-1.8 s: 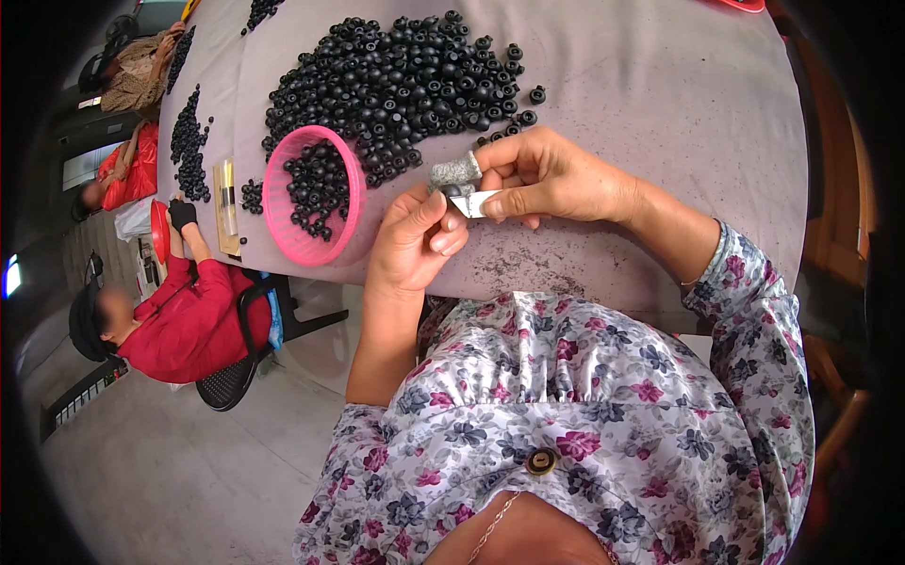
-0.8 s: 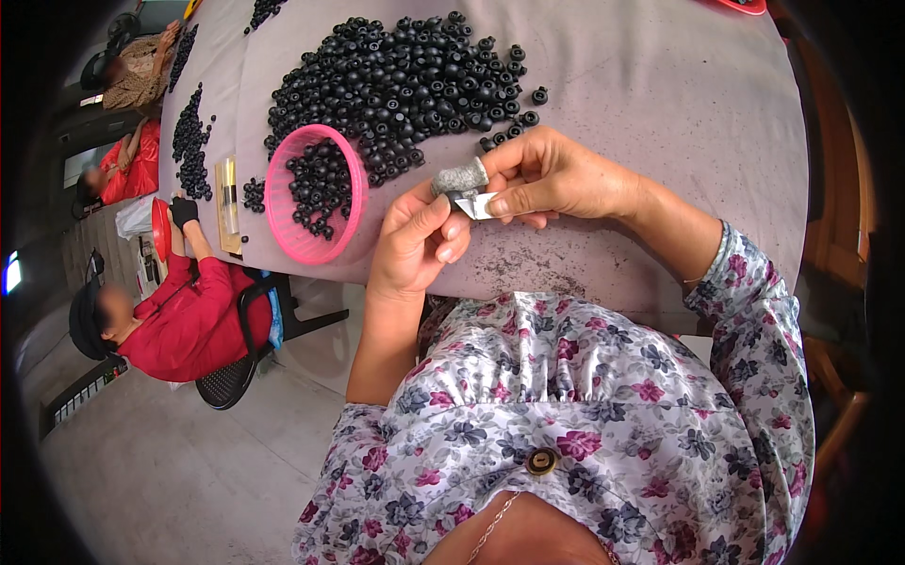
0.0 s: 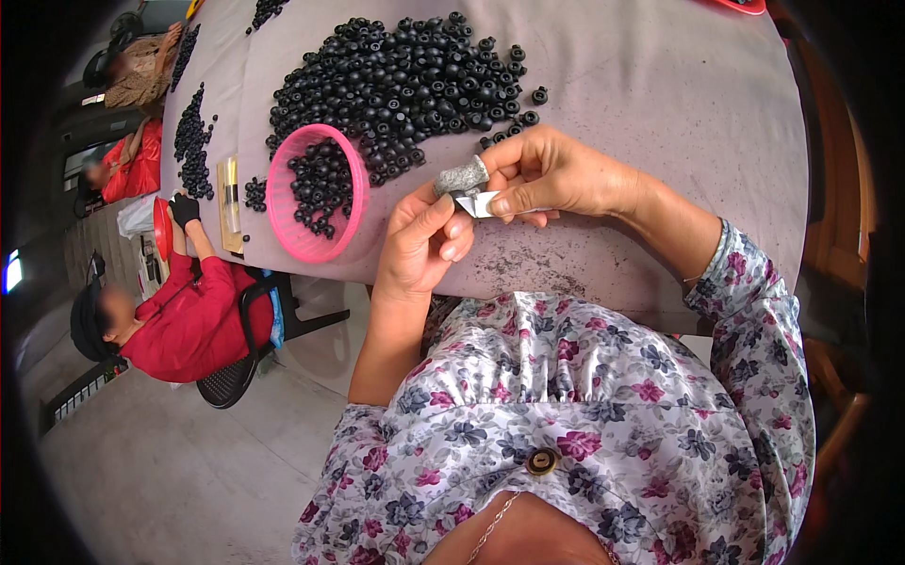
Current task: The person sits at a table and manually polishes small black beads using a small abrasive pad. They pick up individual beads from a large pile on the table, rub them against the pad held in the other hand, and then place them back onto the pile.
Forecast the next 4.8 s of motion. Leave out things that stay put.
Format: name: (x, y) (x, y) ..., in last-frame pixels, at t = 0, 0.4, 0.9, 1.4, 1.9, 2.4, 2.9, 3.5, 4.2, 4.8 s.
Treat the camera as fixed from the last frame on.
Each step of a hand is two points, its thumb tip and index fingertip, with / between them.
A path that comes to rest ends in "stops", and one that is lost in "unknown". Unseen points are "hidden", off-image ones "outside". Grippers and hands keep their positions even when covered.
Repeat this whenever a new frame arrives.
small silver blade: (484, 205) (484, 205) (488, 211) (487, 193) (496, 107) (487, 126) (479, 188) stops
small black bead: hidden hidden hidden hidden (498, 169) (478, 171) (451, 171) (453, 176) stops
left hand: (439, 195)/(467, 189) (441, 196)/(470, 190) (440, 200)/(468, 191) (424, 198)/(453, 197) (486, 173)/(470, 180) (474, 170)/(466, 177) (424, 163)/(445, 170) (426, 175)/(450, 176) stops
right hand: (494, 212)/(471, 203) (496, 214)/(474, 204) (500, 220)/(473, 206) (495, 193)/(479, 190) (502, 111)/(499, 121) (493, 135)/(489, 139) (484, 199)/(457, 167) (488, 204)/(464, 188) (487, 202)/(473, 194) (489, 204)/(476, 198)

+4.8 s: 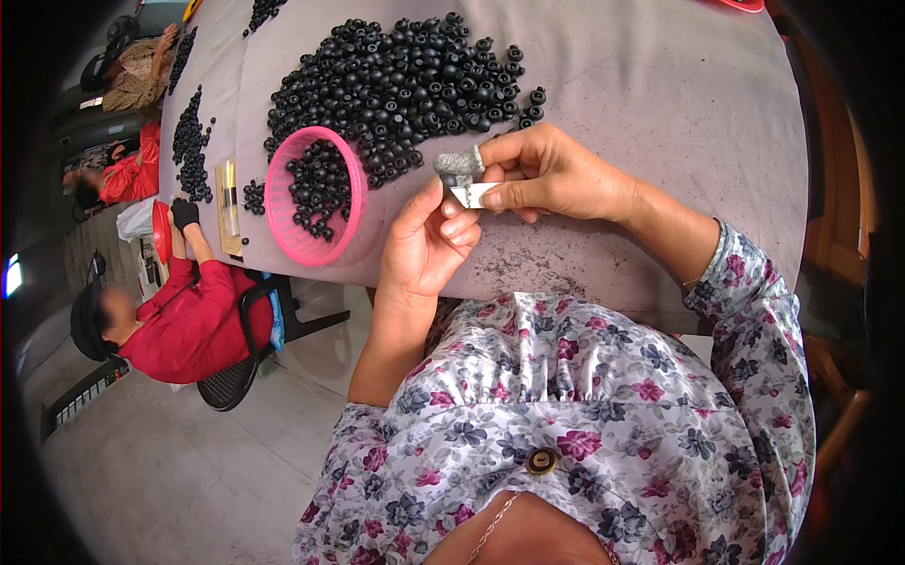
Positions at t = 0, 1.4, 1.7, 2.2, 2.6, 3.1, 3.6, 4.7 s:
small silver blade: (478, 194) (479, 193) (479, 191) (477, 195) (478, 198) (481, 151) (503, 90) (491, 114)
small black bead: (450, 181) (452, 186) (455, 191) (452, 185) (450, 186) (367, 172) hidden hidden
left hand: (426, 177)/(448, 183) (432, 184)/(454, 184) (431, 190)/(454, 189) (431, 183)/(453, 183) (428, 185)/(456, 180) (347, 172)/(373, 200) (479, 155)/(469, 156) (478, 191)/(465, 179)
right hand: (487, 205)/(474, 200) (489, 200)/(473, 200) (488, 197)/(475, 200) (488, 202)/(472, 195) (488, 205)/(468, 195) (489, 158)/(480, 160) (511, 92)/(503, 100) (499, 123)/(488, 124)

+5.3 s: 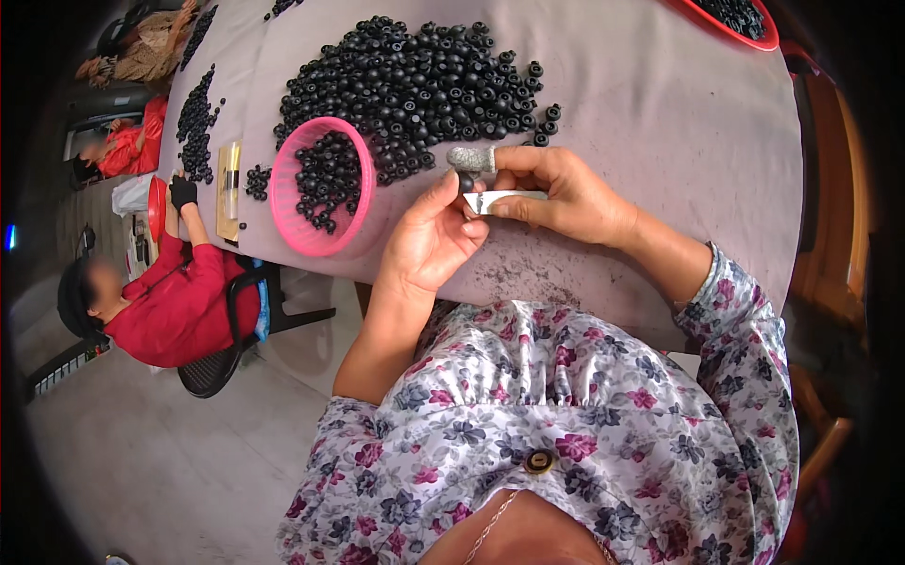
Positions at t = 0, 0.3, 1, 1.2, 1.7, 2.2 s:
small black bead: (464, 182) (467, 187) (464, 193) (466, 198) stops
left hand: (441, 174)/(466, 168) (447, 179)/(476, 176) (440, 188)/(472, 187) (444, 190)/(470, 202) stops
right hand: (493, 211)/(480, 188) (495, 214)/(473, 189) (497, 211)/(482, 205) (499, 213)/(480, 206) (505, 205)/(485, 203) (505, 210)/(490, 207)

